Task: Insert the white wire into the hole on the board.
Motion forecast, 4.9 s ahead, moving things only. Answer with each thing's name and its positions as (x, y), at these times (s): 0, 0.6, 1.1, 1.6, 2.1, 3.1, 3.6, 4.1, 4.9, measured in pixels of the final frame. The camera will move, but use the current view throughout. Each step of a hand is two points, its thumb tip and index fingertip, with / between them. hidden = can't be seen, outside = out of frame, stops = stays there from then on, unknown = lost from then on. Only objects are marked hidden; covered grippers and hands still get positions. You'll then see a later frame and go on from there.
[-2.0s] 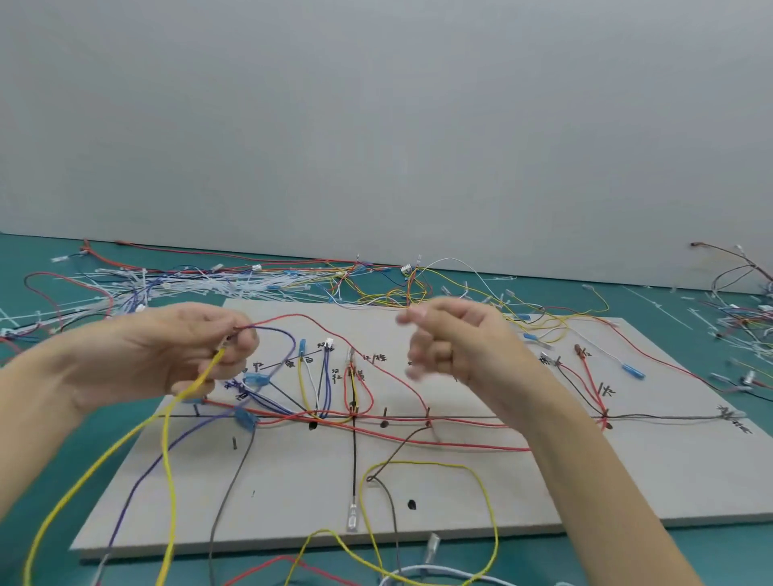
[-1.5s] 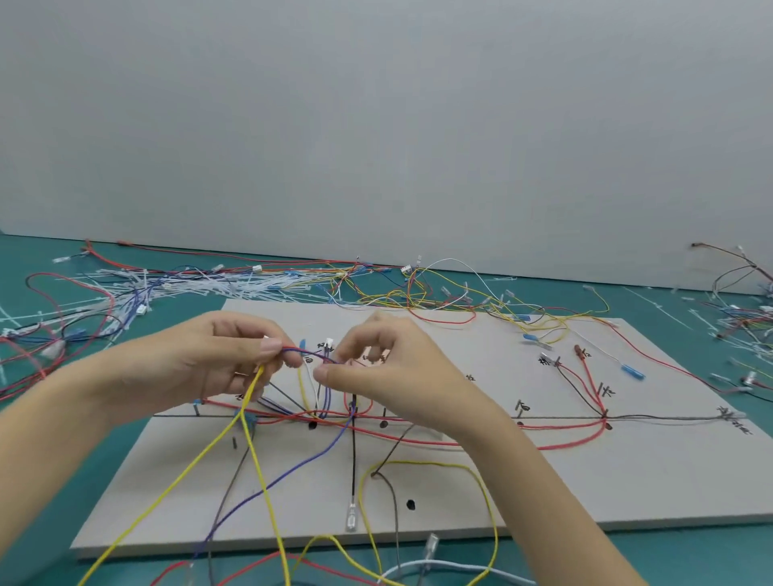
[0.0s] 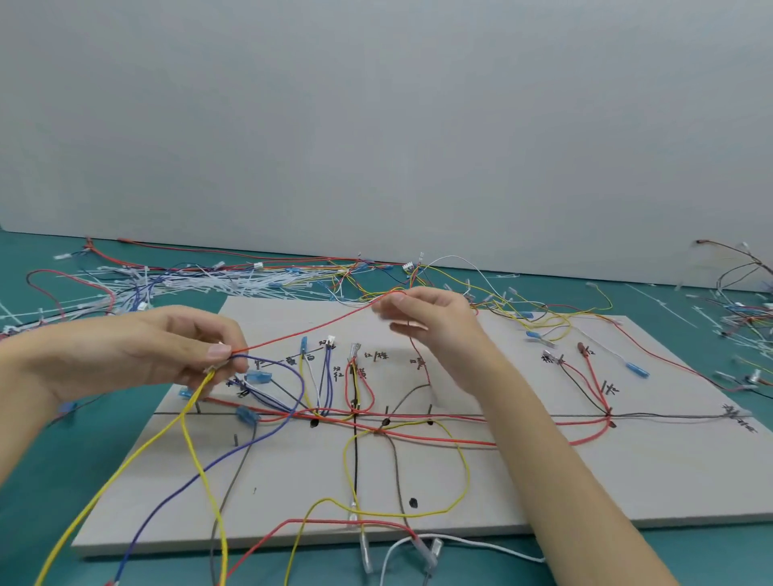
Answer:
branched wire harness with red, yellow, blue, black and white leads: (278, 341) (221, 410) (228, 418) (291, 393) (302, 384) (308, 397) (318, 396) (353, 348) (358, 394)
left hand: (216, 347)/(229, 363) (153, 371)/(164, 378) (166, 366)/(175, 384) (171, 379)/(180, 381) (168, 382)/(170, 384) (193, 401)/(189, 397) (194, 403)/(189, 397) (239, 417)/(189, 399) (214, 419)/(207, 384)
right hand: (391, 299)/(381, 306) (383, 379)/(346, 339) (377, 378)/(343, 347) (384, 379)/(389, 392) (421, 370)/(420, 392) (412, 389)/(411, 409) (431, 399)/(438, 403) (497, 328)/(452, 329) (484, 390)/(476, 406)

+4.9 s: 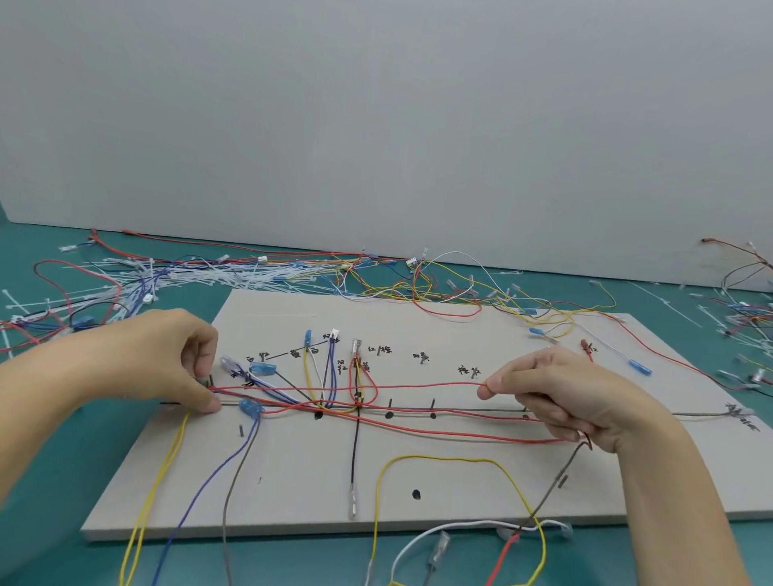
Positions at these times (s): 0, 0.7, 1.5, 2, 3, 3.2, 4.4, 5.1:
branched wire harness with red, yellow, blue, black and white leads: (362, 387) (381, 391) (393, 399) (408, 410) (429, 409) (431, 409) (433, 400) (446, 391)
left hand: (220, 409)/(212, 375) (288, 396)/(285, 387) (325, 402)/(329, 406) (371, 421)/(369, 432) (410, 398)/(439, 400) (408, 402)/(437, 403) (404, 394)/(433, 395) (437, 401)/(444, 398)
right hand: (487, 385)/(479, 400) (485, 393)/(481, 407) (489, 402)/(491, 408) (503, 424)/(497, 415) (490, 359)/(481, 362) (448, 344)/(442, 338) (419, 410)/(404, 382) (446, 417)/(409, 399)

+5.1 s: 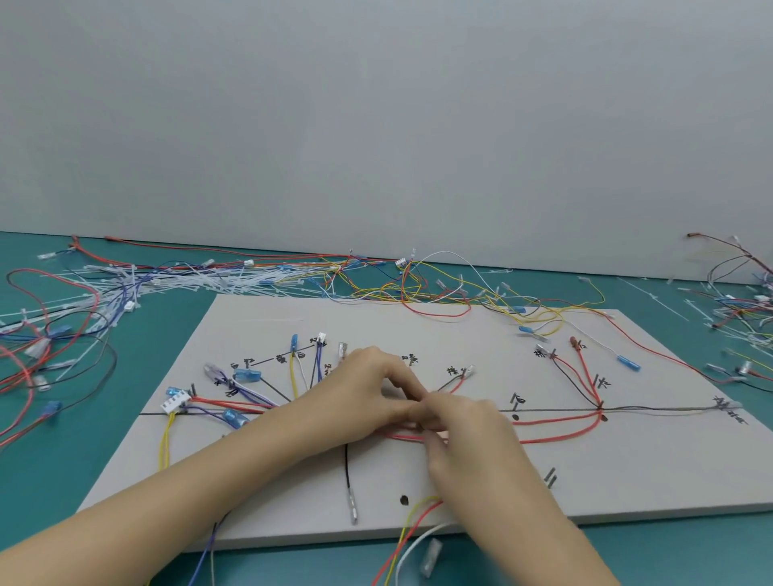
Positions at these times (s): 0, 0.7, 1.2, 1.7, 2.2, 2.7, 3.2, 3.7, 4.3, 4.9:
branched wire harness with red, yellow, blue, black and white leads: (435, 393) (438, 408) (434, 392) (411, 361) (372, 353) (358, 356) (362, 355) (351, 357) (363, 344) (358, 355)
left hand: (426, 404)/(432, 400) (423, 404)/(432, 401) (423, 403)/(429, 400) (379, 320)/(388, 328) (327, 331)/(334, 336) (306, 357)/(312, 370) (340, 347)/(338, 362) (328, 325)/(321, 339) (325, 309)/(323, 326) (336, 337)/(329, 353)
right hand: (435, 420)/(397, 402) (493, 391)/(502, 399) (488, 350)/(475, 347) (436, 321)/(428, 322) (378, 337)/(384, 340) (368, 338)/(365, 341) (408, 321)/(393, 328) (376, 347)/(361, 354) (375, 341)/(376, 331) (375, 349)/(362, 355)

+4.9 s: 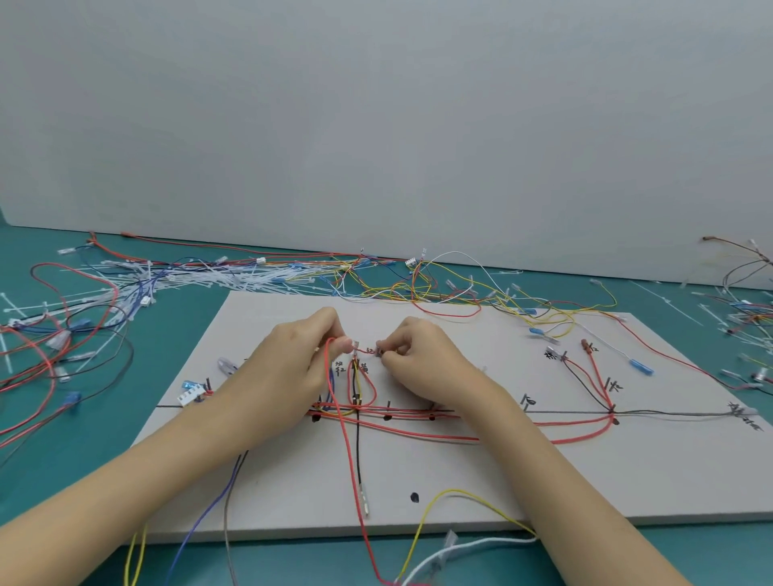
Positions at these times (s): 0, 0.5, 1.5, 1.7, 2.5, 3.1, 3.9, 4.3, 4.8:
branched wire harness with red, yellow, blue, black and white leads: (368, 353) (396, 380) (449, 388) (450, 386) (464, 415) (482, 412) stops
left hand: (348, 335)/(341, 351) (405, 377)/(391, 385) (428, 395)/(414, 406) (431, 406)/(412, 411) (437, 418)/(443, 427) (468, 413)/(454, 422) (481, 403)/(470, 415) stops
right hand: (386, 348)/(372, 353) (406, 343)/(385, 349) (565, 272)/(532, 269) (575, 281)/(577, 310) (631, 356)/(621, 360) (624, 392)/(621, 390) (599, 370)/(604, 381) (601, 378)/(602, 375) (606, 376)/(612, 378)

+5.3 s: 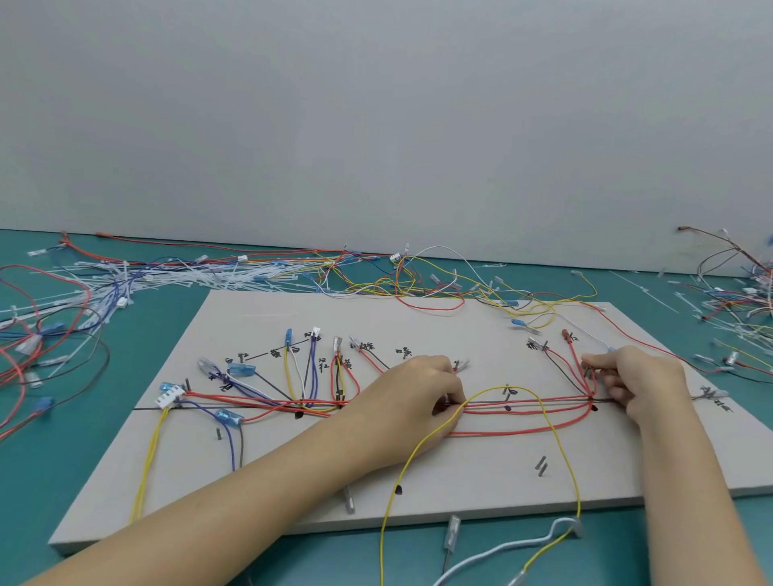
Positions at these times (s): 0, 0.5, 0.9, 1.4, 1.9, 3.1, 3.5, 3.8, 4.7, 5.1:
branched wire harness with red, yellow, blue, black and white leads: (469, 404) (469, 403) (469, 403) (467, 403) (465, 403) (342, 404) (343, 402) (342, 402) (313, 352) (352, 325)
left hand: (462, 396)/(461, 402) (463, 395)/(458, 403) (463, 396)/(460, 404) (464, 395)/(461, 402) (460, 401)/(469, 400) (137, 410)/(183, 403) (193, 419)/(209, 397) (202, 417)/(207, 406) (316, 345)/(293, 358) (327, 352)/(291, 363)
right hand: (582, 365)/(598, 366) (586, 365)/(590, 364) (587, 362)/(585, 361) (580, 364)/(606, 365) (590, 373)/(586, 369) (455, 340)/(444, 336) (452, 344)/(440, 341) (451, 352)/(439, 350) (331, 308)/(255, 370) (451, 261)/(400, 234)

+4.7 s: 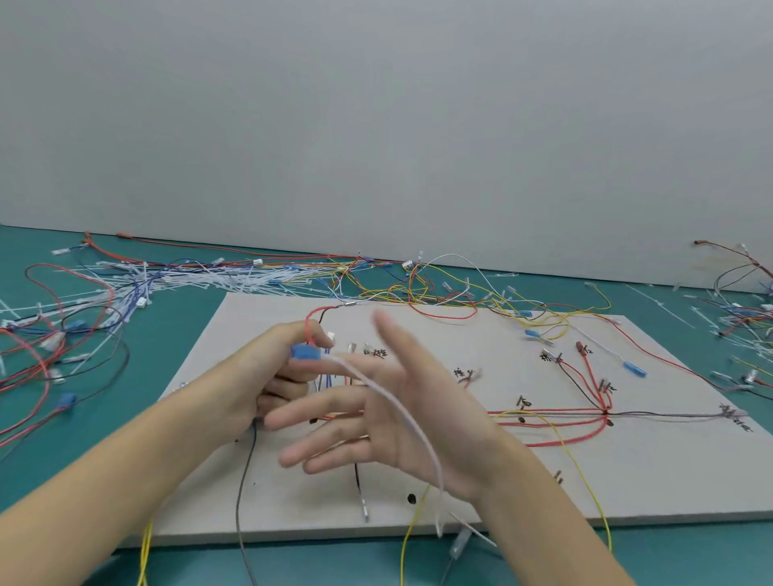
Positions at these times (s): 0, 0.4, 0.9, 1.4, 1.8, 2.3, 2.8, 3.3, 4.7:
branched wire harness with red, yellow, blue, black and white leads: (332, 358) (371, 332) (403, 351) (387, 350) (364, 348) (336, 347) (331, 346) (328, 368) (324, 367)
left hand: (334, 351)/(310, 363) (343, 358)/(308, 368) (344, 383)/(350, 405) (339, 421)/(331, 414) (325, 406)/(333, 407) (325, 402)/(315, 400) (327, 403)/(307, 401) (299, 370)/(256, 353) (293, 354)/(313, 349)
right hand: (353, 315)/(275, 374) (475, 273)/(423, 244) (488, 309)/(490, 290) (454, 292)/(455, 274) (399, 285)/(390, 266) (347, 291)/(333, 275) (308, 296)/(293, 279) (282, 311)/(271, 295) (286, 314)/(275, 294)

